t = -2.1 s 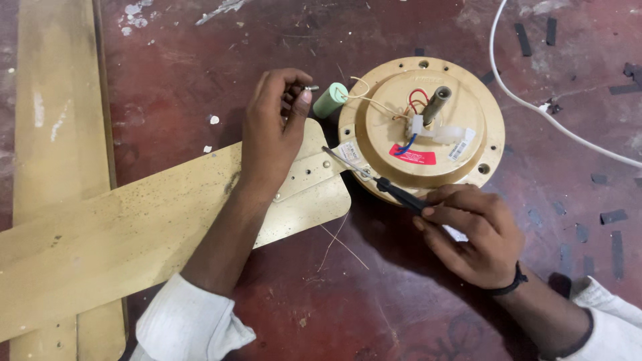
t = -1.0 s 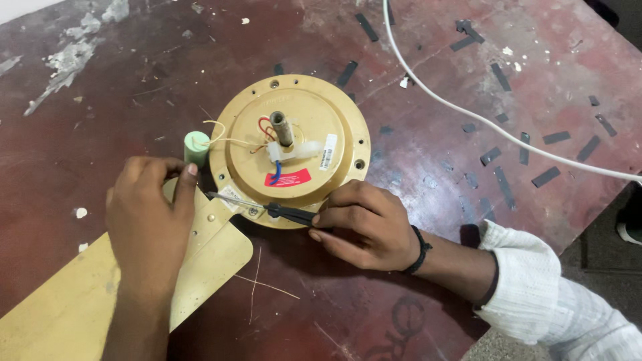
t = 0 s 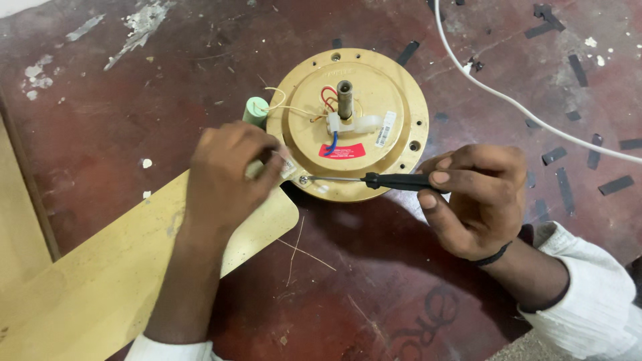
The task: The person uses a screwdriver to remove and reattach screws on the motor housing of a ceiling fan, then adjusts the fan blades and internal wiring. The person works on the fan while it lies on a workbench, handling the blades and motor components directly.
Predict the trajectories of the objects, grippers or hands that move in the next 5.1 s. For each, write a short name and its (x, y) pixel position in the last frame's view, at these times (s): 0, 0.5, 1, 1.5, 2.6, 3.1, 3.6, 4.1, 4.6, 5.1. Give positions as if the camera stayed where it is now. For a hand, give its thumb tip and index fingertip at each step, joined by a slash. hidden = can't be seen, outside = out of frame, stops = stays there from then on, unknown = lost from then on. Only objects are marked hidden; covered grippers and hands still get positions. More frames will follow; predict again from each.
black-handled screwdriver: (383, 180) (384, 176) (382, 173) (384, 167) (382, 162) (377, 166) (327, 154) (286, 115) (319, 146) (435, 157)
left hand: (287, 153)/(274, 145) (286, 155)/(279, 148) (218, 103)/(237, 112) (239, 112)/(250, 124) (234, 114)/(248, 122) (263, 132)/(260, 136) (266, 135)/(259, 136) (268, 135)/(260, 136) (269, 136)/(261, 140) (264, 140)/(258, 139)
right hand: (423, 187)/(444, 174) (395, 187)/(432, 155) (397, 180)/(427, 146) (400, 170)/(433, 146) (402, 165)/(429, 135) (396, 169)/(429, 133) (338, 157)/(343, 97) (281, 120)/(275, 53) (303, 155)/(316, 124) (441, 146)/(494, 121)

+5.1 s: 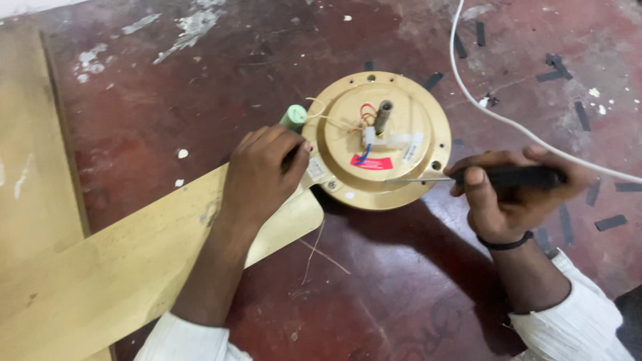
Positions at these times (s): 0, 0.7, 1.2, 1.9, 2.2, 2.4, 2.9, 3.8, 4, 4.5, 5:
black-handled screwdriver: (467, 178) (504, 148) (483, 149) (507, 161) (451, 145) (414, 165) (375, 177) (310, 109) (302, 107) (301, 96) (301, 84)
ceiling fan motor housing with attached blade: (376, 139) (376, 139) (376, 139) (369, 165) (364, 217) (347, 234) (302, 228) stops
left hand: (307, 148)/(300, 147) (300, 157)/(294, 155) (390, 117)/(381, 86) (414, 165)/(413, 166) (397, 238)/(399, 235) (375, 257)/(382, 249) (283, 176)/(305, 173) (311, 160)/(316, 143) (308, 160)/(308, 145) (320, 154)/(314, 149) (322, 159)/(316, 157)
right hand: (473, 169)/(526, 151) (518, 131)/(559, 113) (494, 145)/(546, 126) (522, 156)/(572, 136) (473, 140)/(494, 122) (433, 158)/(453, 135) (394, 171)/(416, 150) (297, 134)/(292, 80) (266, 121)/(277, 83) (264, 61)/(297, 115) (269, 95)/(316, 78)

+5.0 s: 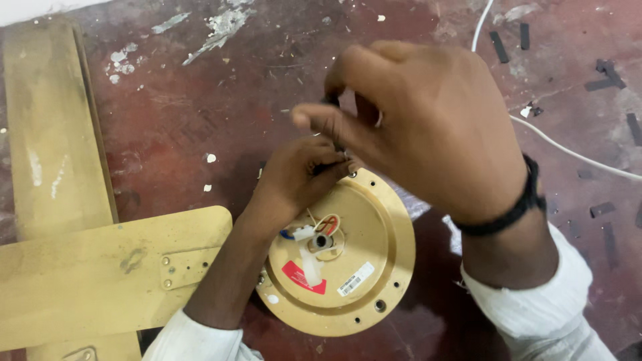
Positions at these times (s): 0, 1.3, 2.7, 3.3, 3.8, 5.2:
black-handled screwdriver: (334, 106) (339, 153) hidden (327, 123) (332, 123) (343, 141)
right hand: (297, 122)/(351, 98) (331, 118)/(359, 117) (288, 137)/(328, 155) (314, 142)/(356, 108) (341, 134)/(332, 90) (352, 130)/(353, 100)

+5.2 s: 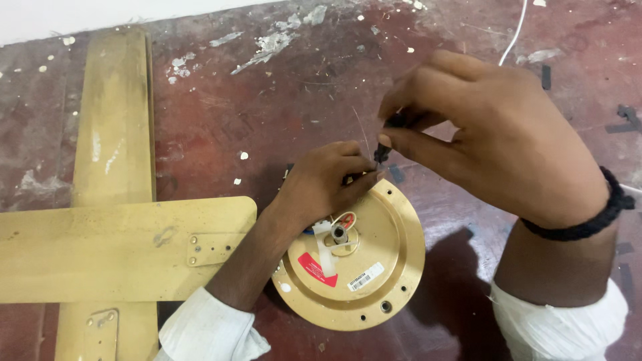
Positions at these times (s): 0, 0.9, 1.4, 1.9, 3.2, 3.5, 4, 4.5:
black-handled screwdriver: (384, 146) (387, 146) (384, 148) (386, 151) (386, 129) (382, 149) (386, 132) (392, 116)
right hand: (393, 138)/(398, 112) (391, 133)/(405, 104) (383, 136)/(399, 94) (393, 135)/(393, 101) (381, 146)/(395, 91) (380, 137)/(398, 107) (381, 144)/(393, 94) (381, 133)/(386, 95)

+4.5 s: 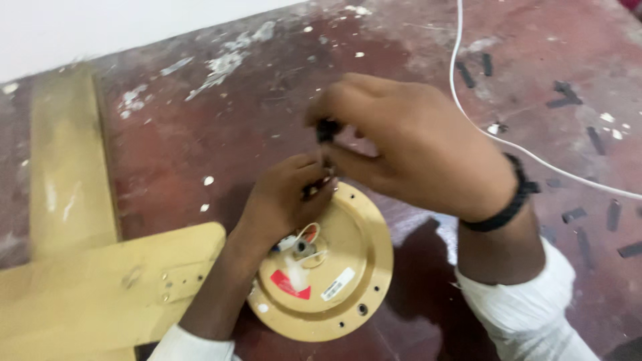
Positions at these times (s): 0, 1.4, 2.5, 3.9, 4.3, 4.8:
black-handled screwdriver: (326, 135) (339, 139) (334, 146) (320, 149) (329, 155) (340, 161)
left hand: (332, 185)/(332, 175) (338, 187)/(328, 177) (338, 180)/(332, 180) (334, 183)/(328, 174) (317, 195)/(327, 176) (320, 191)/(324, 187)
right hand: (320, 152)/(315, 117) (330, 146)/(327, 114) (345, 140)/(339, 121) (321, 166)/(318, 127) (352, 150)/(341, 127) (358, 155)/(356, 125)

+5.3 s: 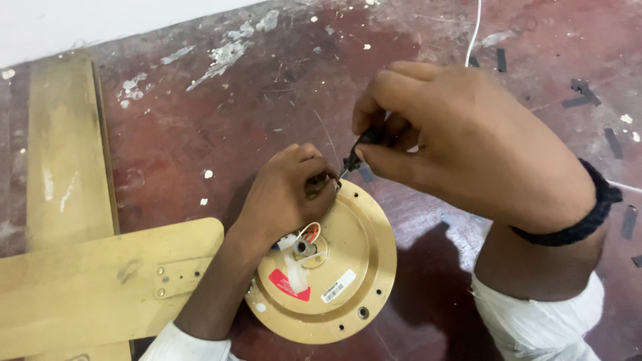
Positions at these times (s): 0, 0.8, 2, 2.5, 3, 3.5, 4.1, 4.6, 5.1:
black-handled screwdriver: (357, 153) (404, 124) (433, 116) (423, 110) (408, 126) (424, 109) (456, 95) (432, 91) (385, 120)
ceiling fan motor housing with attached blade: (320, 261) (320, 261) (320, 261) (320, 261) (320, 261) (320, 261) (335, 251) (393, 201) (410, 175)
small metal screw: (338, 185) (339, 180) hidden (217, 201) hidden hidden hidden hidden hidden
left hand: (331, 185)/(330, 178) (336, 184)/(329, 178) (220, 187)/(212, 179) (201, 154)/(195, 145) (281, 252)/(287, 221) (239, 238)/(245, 210) (338, 281)/(293, 219) (404, 221)/(362, 165) (407, 213)/(360, 149)
right hand: (370, 153)/(377, 123) (429, 120)/(444, 84) (452, 93)/(461, 78) (453, 92)/(467, 80) (434, 113)/(443, 77) (447, 80)/(452, 51) (460, 61)/(465, 33) (457, 56)/(464, 25) (425, 98)/(438, 42)

